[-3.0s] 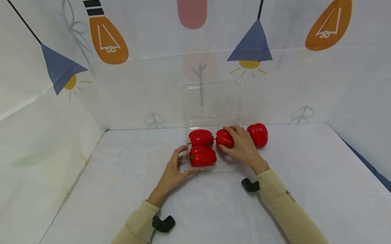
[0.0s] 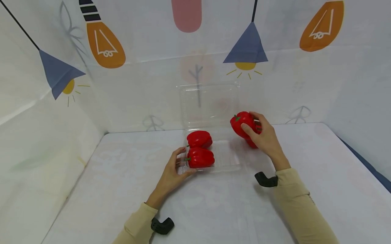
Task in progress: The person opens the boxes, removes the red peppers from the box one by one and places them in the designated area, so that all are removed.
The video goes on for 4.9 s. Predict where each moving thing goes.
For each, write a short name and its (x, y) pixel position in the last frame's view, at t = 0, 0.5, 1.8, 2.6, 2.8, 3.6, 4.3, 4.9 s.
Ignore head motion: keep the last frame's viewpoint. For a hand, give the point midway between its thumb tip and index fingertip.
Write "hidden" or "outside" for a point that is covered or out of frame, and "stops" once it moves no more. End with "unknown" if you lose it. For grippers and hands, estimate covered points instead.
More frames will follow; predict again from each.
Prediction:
red bell pepper: (243, 125) (248, 123) (260, 123) (268, 123) (270, 123) (276, 125) (276, 127) (276, 133)
right hand: (248, 119) (254, 118) (269, 116) (278, 115) (280, 115) (287, 117) (288, 119) (288, 125)

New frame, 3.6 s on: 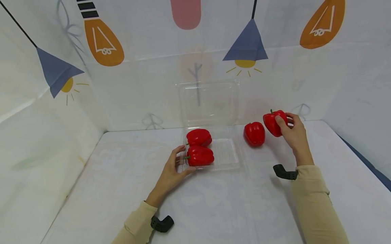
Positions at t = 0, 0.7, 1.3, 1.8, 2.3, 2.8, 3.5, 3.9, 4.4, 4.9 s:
red bell pepper: (276, 123) (276, 125) (276, 131) (276, 131) (276, 132) (276, 132) (275, 132) stops
right hand: (287, 115) (288, 117) (287, 122) (288, 124) (288, 123) (288, 122) (286, 124) (286, 124) (286, 124) (292, 122)

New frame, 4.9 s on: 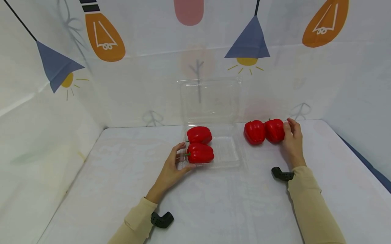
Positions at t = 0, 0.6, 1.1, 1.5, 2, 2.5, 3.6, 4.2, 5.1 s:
right hand: (292, 121) (291, 109) (275, 110) (261, 113) (250, 120) (239, 126) (212, 147) (206, 150) (202, 155)

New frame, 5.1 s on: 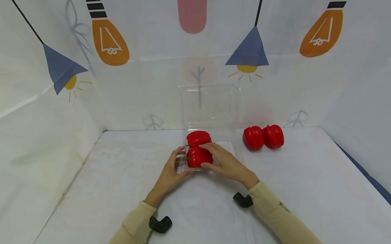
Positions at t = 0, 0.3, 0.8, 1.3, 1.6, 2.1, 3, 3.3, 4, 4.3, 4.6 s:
red bell pepper: (200, 157) (200, 157) (200, 158) (200, 156) (200, 157) (200, 158) (201, 156) (202, 155) (202, 151) (206, 148) (212, 146)
right hand: (201, 159) (201, 159) (200, 159) (200, 156) (202, 154) (201, 159) (201, 157) (202, 157) (205, 150) (210, 147) (217, 144)

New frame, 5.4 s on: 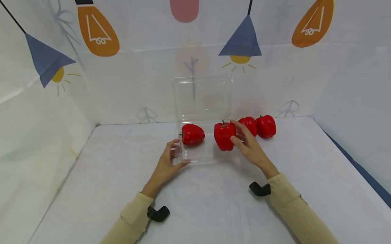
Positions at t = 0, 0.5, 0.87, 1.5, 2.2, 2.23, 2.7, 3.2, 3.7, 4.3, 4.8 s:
red bell pepper: (225, 136) (229, 135) (232, 136) (238, 133) (249, 138) (249, 138) (249, 142) (250, 147) stops
right hand: (232, 132) (237, 132) (239, 133) (245, 130) (258, 134) (258, 134) (258, 138) (258, 143) stops

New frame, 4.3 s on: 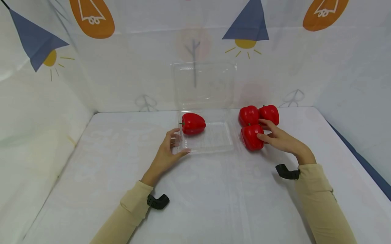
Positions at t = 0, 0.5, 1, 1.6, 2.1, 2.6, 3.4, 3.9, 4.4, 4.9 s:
right hand: (260, 130) (261, 132) (260, 132) (256, 126) (236, 137) (229, 139) (214, 138) (208, 135) (201, 130) (192, 126)

